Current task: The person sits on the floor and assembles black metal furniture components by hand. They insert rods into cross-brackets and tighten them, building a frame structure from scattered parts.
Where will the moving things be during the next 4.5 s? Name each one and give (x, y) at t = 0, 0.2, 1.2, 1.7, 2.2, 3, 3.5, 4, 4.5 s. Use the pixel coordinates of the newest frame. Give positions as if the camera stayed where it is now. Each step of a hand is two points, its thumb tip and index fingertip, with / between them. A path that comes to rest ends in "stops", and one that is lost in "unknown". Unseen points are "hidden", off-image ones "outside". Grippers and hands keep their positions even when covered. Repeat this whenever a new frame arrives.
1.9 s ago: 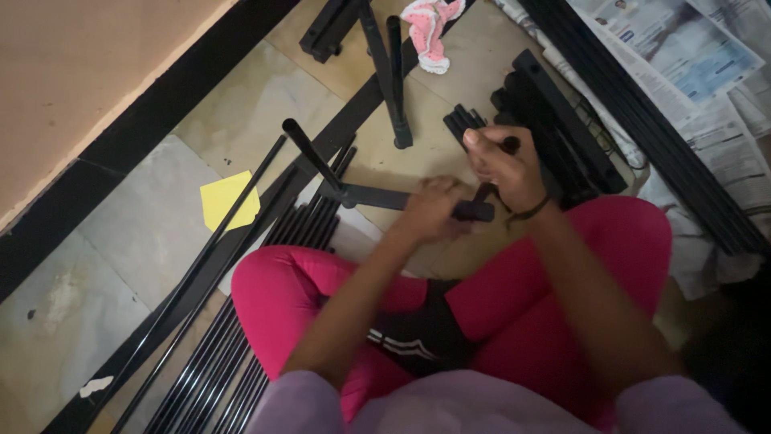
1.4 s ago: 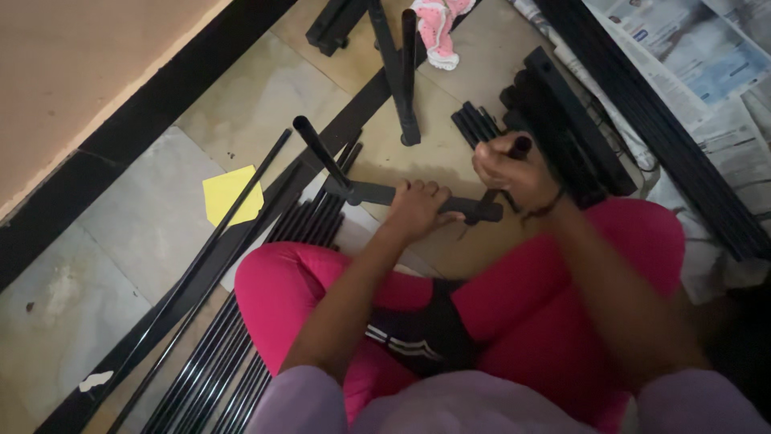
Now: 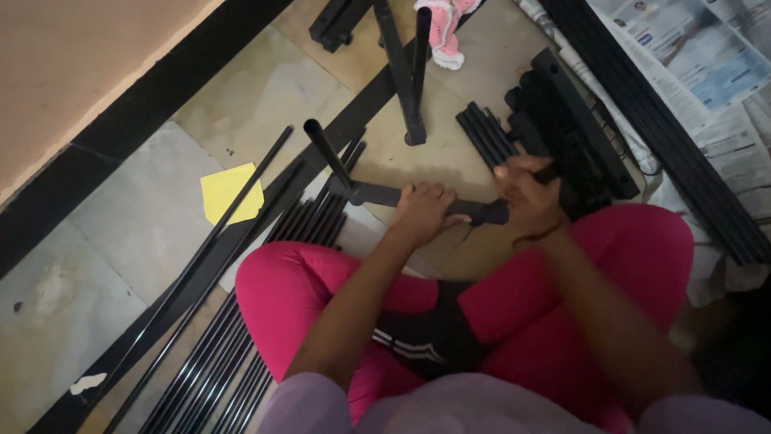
short black rod: (525, 189) (518, 188) (516, 189) (530, 192) (522, 183) (524, 189) (508, 178) (519, 185) (515, 183)
left hand: (469, 221)/(453, 196) (468, 219)/(451, 195) (469, 235)/(438, 214) (471, 232)/(442, 210) (476, 231)/(440, 210) (472, 232)/(446, 207) (489, 189)/(485, 159) (529, 195)/(525, 185) (538, 180)/(532, 188)
right hand: (502, 173)/(502, 174) (514, 148)/(516, 164) (484, 181)/(489, 194) (502, 174)/(503, 199) (477, 190)/(483, 194) (494, 175)/(497, 188) (471, 203)/(495, 172) (484, 200)/(482, 191) (518, 184)/(502, 173)

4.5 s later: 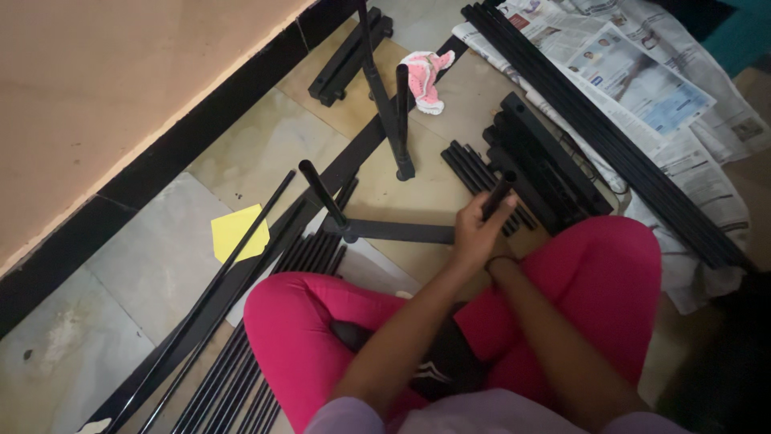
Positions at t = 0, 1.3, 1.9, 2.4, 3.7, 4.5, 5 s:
black cross-bracket: (412, 233) (413, 216) (418, 223) (410, 227) (431, 219) (430, 228) (430, 228)
short black rod: (493, 204) (490, 212) (497, 209) (491, 212) hidden hidden (520, 192)
short black rod: (324, 195) (331, 145) (338, 180) (339, 185) (354, 208) (347, 197) (359, 198)
left hand: (511, 199)/(508, 208) (511, 220)/(506, 226) (393, 226)/(357, 205) (358, 178)/(358, 185) (371, 203)/(359, 223) (362, 214)/(344, 207) (371, 217)/(362, 210)
right hand: (500, 210)/(485, 200) (468, 239)/(478, 223) (466, 245)/(481, 218) (467, 259)/(484, 250) (379, 242)/(375, 216) (373, 246)/(379, 224) (354, 207)/(354, 167)

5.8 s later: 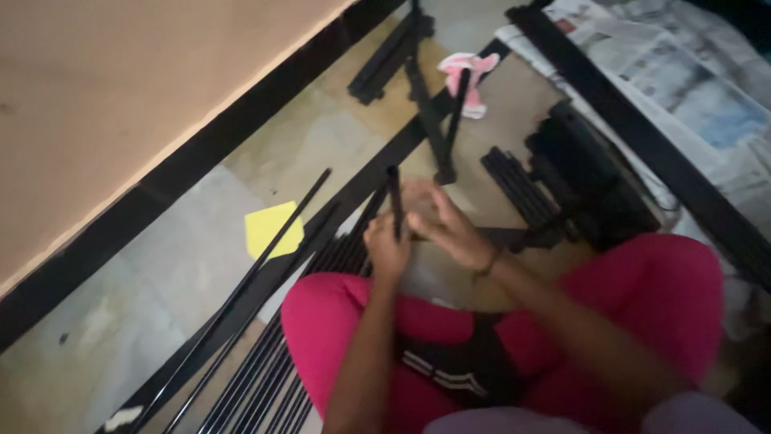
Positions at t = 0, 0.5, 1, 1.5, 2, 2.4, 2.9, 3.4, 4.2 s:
black cross-bracket: (482, 239) (473, 238) (474, 233) (471, 232) (473, 231) (484, 229) (484, 229) (460, 230) (491, 235)
short black rod: (555, 219) (559, 220) (563, 211) (556, 215) (558, 211) (583, 201) (583, 201) (571, 196) (552, 209)
black cross-bracket: (607, 168) (607, 168) (592, 161) (595, 170) (681, 83) outside (532, 209) (615, 174) (641, 166)
left hand: (407, 222)/(399, 212) (405, 221)/(396, 218) (407, 221)/(400, 216) (407, 221)/(400, 217) (414, 219)/(399, 207) (404, 219)/(376, 201) (485, 284)/(501, 271) (535, 252)/(513, 206) (539, 236)/(546, 179)
right hand: (416, 218)/(414, 185) (599, 209)/(596, 207) (593, 184)/(613, 172) (580, 177)/(615, 167) (678, 106)/(683, 100) outside/(731, 150) (533, 232)/(509, 213) (549, 209)/(577, 181) (521, 228)/(526, 217)

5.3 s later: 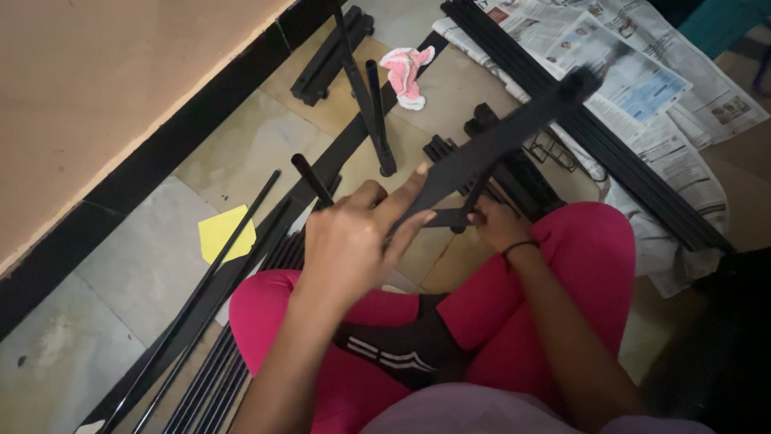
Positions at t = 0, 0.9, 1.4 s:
black cross-bracket: (431, 218) (403, 215) (397, 215)
short black rod: (477, 190) (478, 181) (447, 182)
black cross-bracket: (488, 147) (422, 92) (259, 158)
left hand: (432, 215)/(424, 164) (371, 198)/(345, 147) (262, 233)/(229, 205)
right hand: (471, 214)/(468, 202) (463, 208)/(476, 198) (344, 224)/(351, 193)

